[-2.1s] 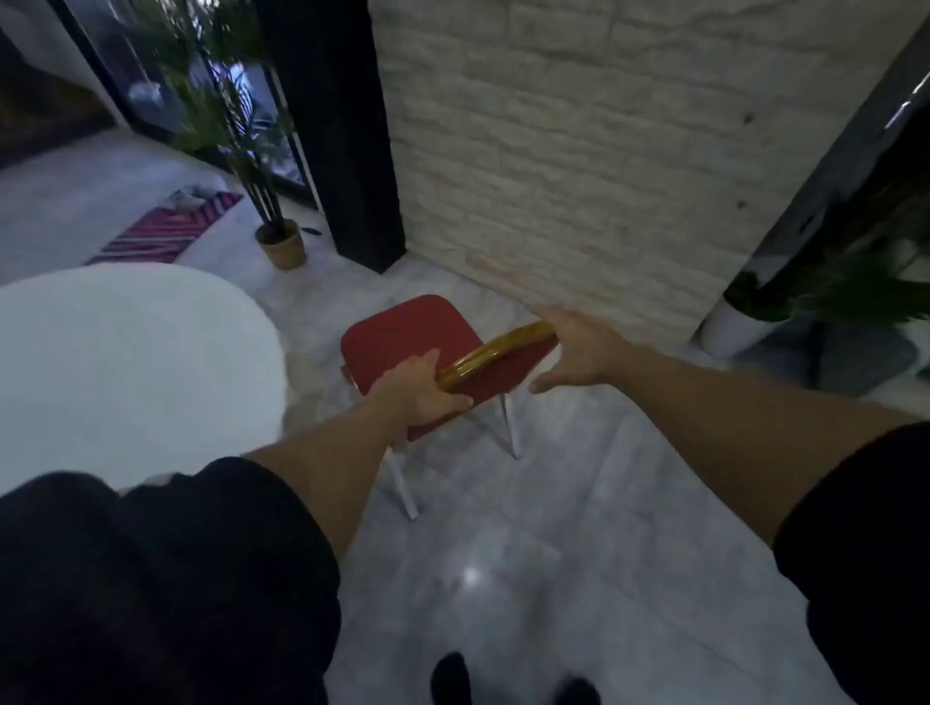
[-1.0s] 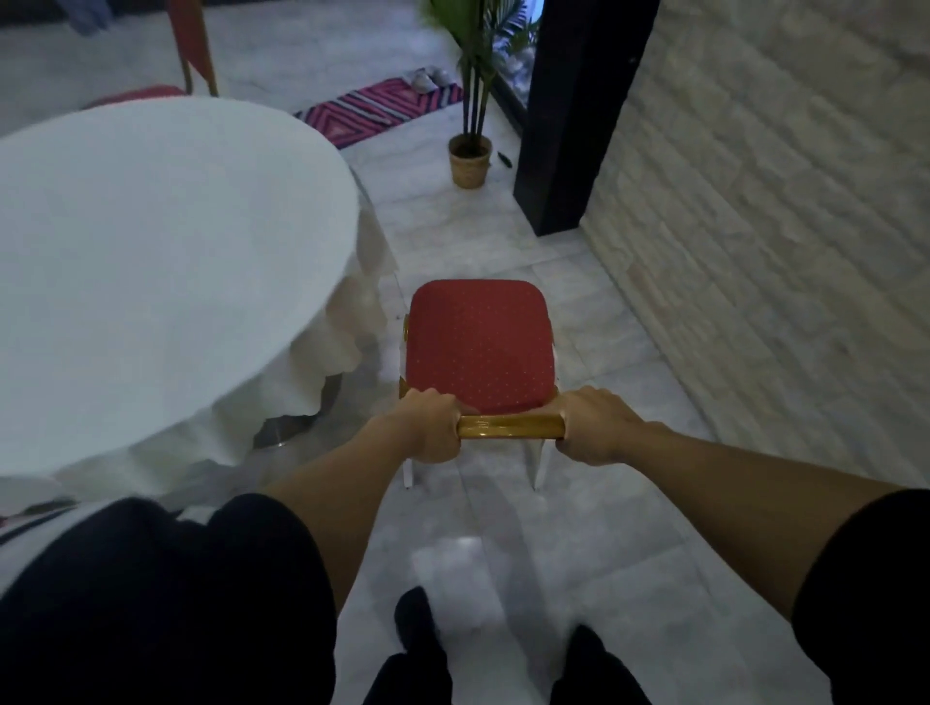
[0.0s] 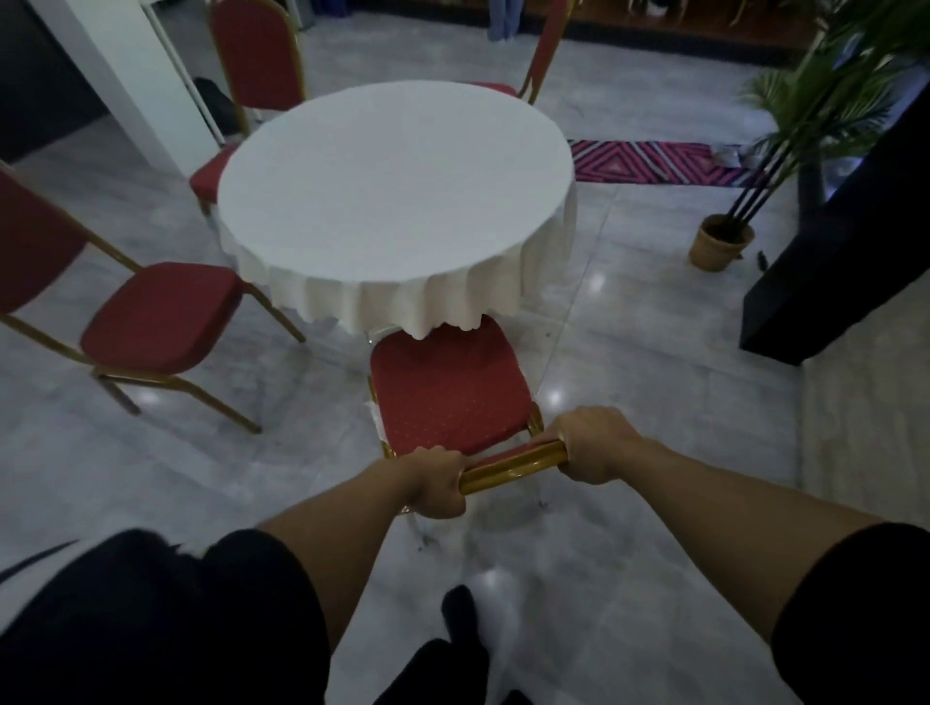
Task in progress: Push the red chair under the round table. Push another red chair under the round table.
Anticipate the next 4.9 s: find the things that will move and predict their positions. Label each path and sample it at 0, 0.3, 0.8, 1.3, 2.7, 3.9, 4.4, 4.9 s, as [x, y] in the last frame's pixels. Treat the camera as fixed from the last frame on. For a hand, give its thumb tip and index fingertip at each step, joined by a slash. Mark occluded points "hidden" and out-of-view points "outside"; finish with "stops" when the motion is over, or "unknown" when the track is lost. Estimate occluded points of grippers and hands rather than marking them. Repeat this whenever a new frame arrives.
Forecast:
red chair with gold frame: [453, 404] [440, 363] [433, 340] [470, 347] stops
red chair with gold frame: [526, 76] [526, 76] [526, 76] [526, 76] [526, 76] [526, 76] [526, 76] [513, 53]
left hand: [457, 498]/[475, 476] [428, 418]/[459, 392] [413, 383]/[439, 358] [526, 192]/[498, 193] outside outside outside outside
right hand: [561, 455]/[533, 459] [524, 382]/[492, 385] [502, 360]/[494, 359] [567, 208]/[592, 203] outside/[710, 7] outside outside outside

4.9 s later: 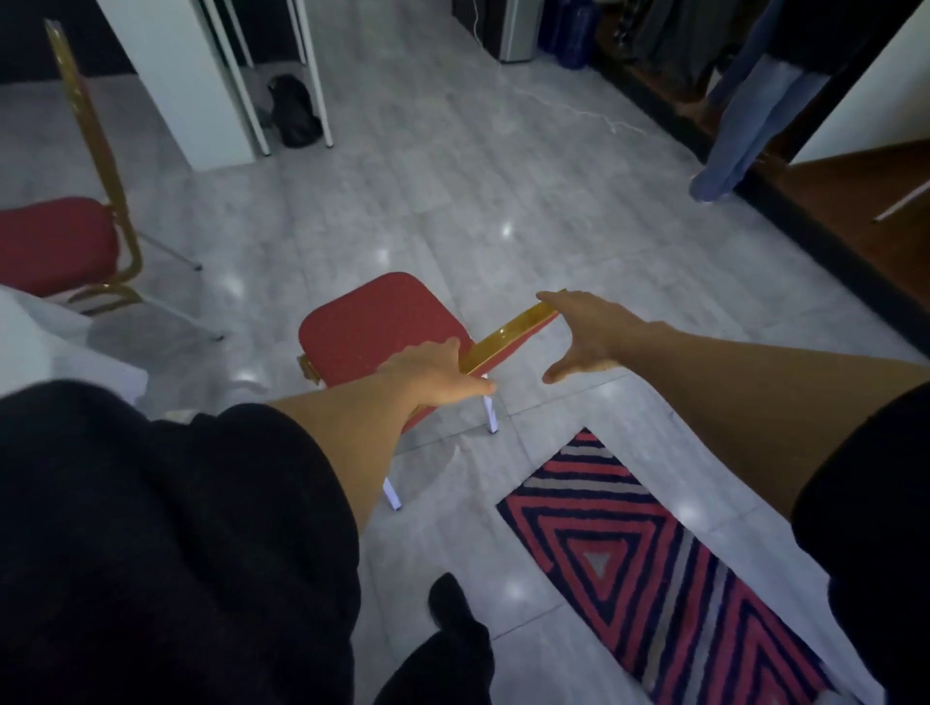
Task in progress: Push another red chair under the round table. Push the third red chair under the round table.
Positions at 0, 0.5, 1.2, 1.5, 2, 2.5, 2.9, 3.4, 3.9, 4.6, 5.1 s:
red chair with gold frame: [407, 342] [398, 352] [351, 404] [319, 474] [259, 510] [185, 525] [188, 524] [199, 454] stops
left hand: [497, 378]/[457, 349] [462, 390]/[460, 369] [478, 416]/[469, 397] [474, 474]/[455, 457] [383, 520]/[371, 483] [198, 549]/[210, 516] [208, 539]/[206, 511] [147, 296]/[104, 333] [110, 83]/[60, 108] [53, 3]/[24, 29] outside/[24, 5]
right hand: [540, 384]/[541, 291] [514, 343]/[500, 344] [505, 330]/[500, 343] [471, 373]/[468, 385] [377, 404]/[377, 415] [212, 413]/[218, 413] [220, 420]/[222, 418] [151, 277]/[122, 265] [116, 55]/[103, 64] outside outside

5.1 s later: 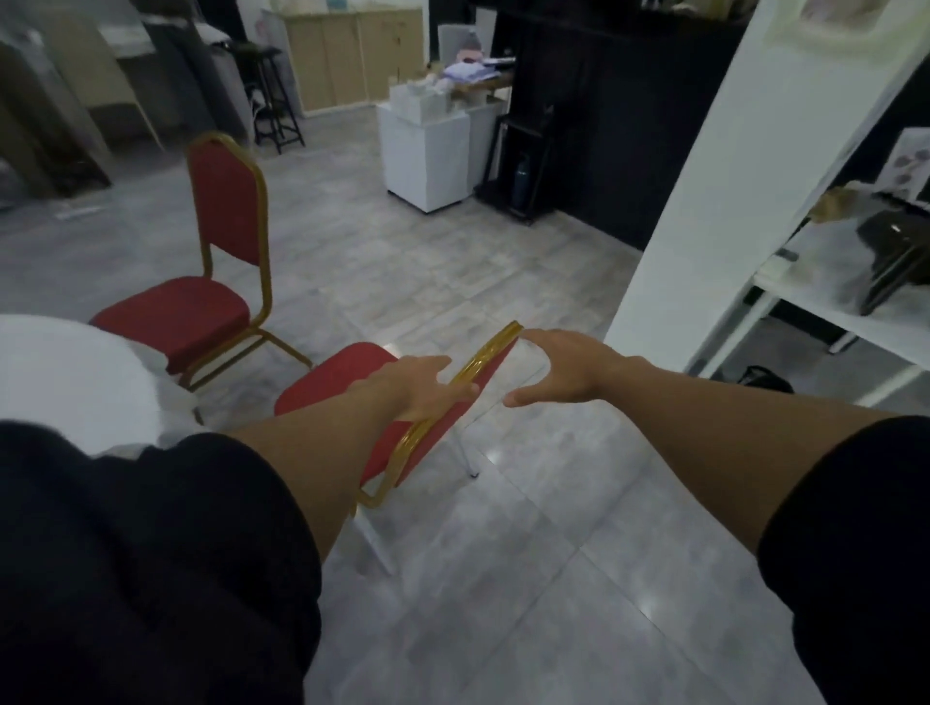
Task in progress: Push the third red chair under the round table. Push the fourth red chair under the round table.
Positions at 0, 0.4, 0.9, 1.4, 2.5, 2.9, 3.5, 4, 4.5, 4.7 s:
red chair with gold frame: [381, 414] [374, 400] [374, 418] [360, 439] [254, 497] [252, 492] [232, 434] stops
left hand: [480, 385]/[444, 357] [488, 365]/[446, 359] [451, 418]/[442, 396] [483, 414]/[473, 405] [357, 402]/[342, 400] [349, 379]/[320, 384] [276, 218]/[238, 241] [273, 141]/[237, 160] [253, 117]/[228, 132] [250, 113]/[223, 129]
right hand: [496, 405]/[512, 341] [496, 379]/[476, 318] [484, 366]/[465, 376] [496, 353]/[489, 371] [340, 338]/[349, 350] [316, 331]/[313, 345] [284, 215]/[250, 219] [279, 137]/[254, 131] [256, 108]/[239, 104] [250, 111]/[229, 103]

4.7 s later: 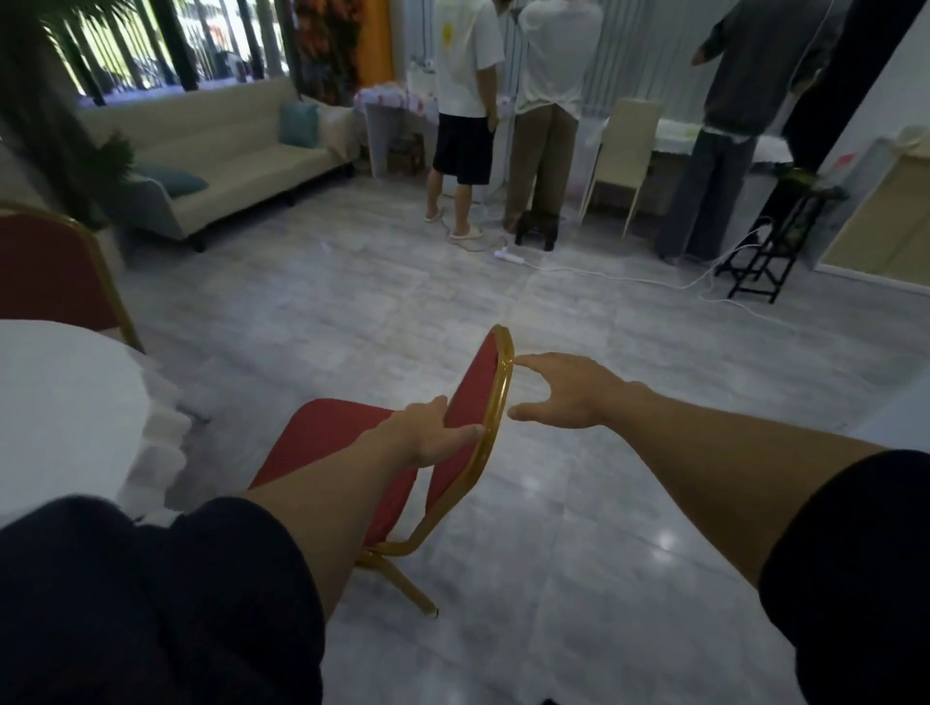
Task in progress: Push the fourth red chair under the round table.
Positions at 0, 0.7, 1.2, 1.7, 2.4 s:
red chair with gold frame: [375, 462] [375, 462] [373, 467] [358, 473] [330, 501]
left hand: [486, 424]/[448, 399] [526, 428]/[481, 395] [501, 437]/[462, 419] [504, 420]/[468, 409] [484, 423]/[452, 410]
right hand: [502, 410]/[513, 357] [526, 391]/[484, 351] [501, 373]/[492, 382] [490, 356]/[485, 371] [458, 356]/[453, 375]

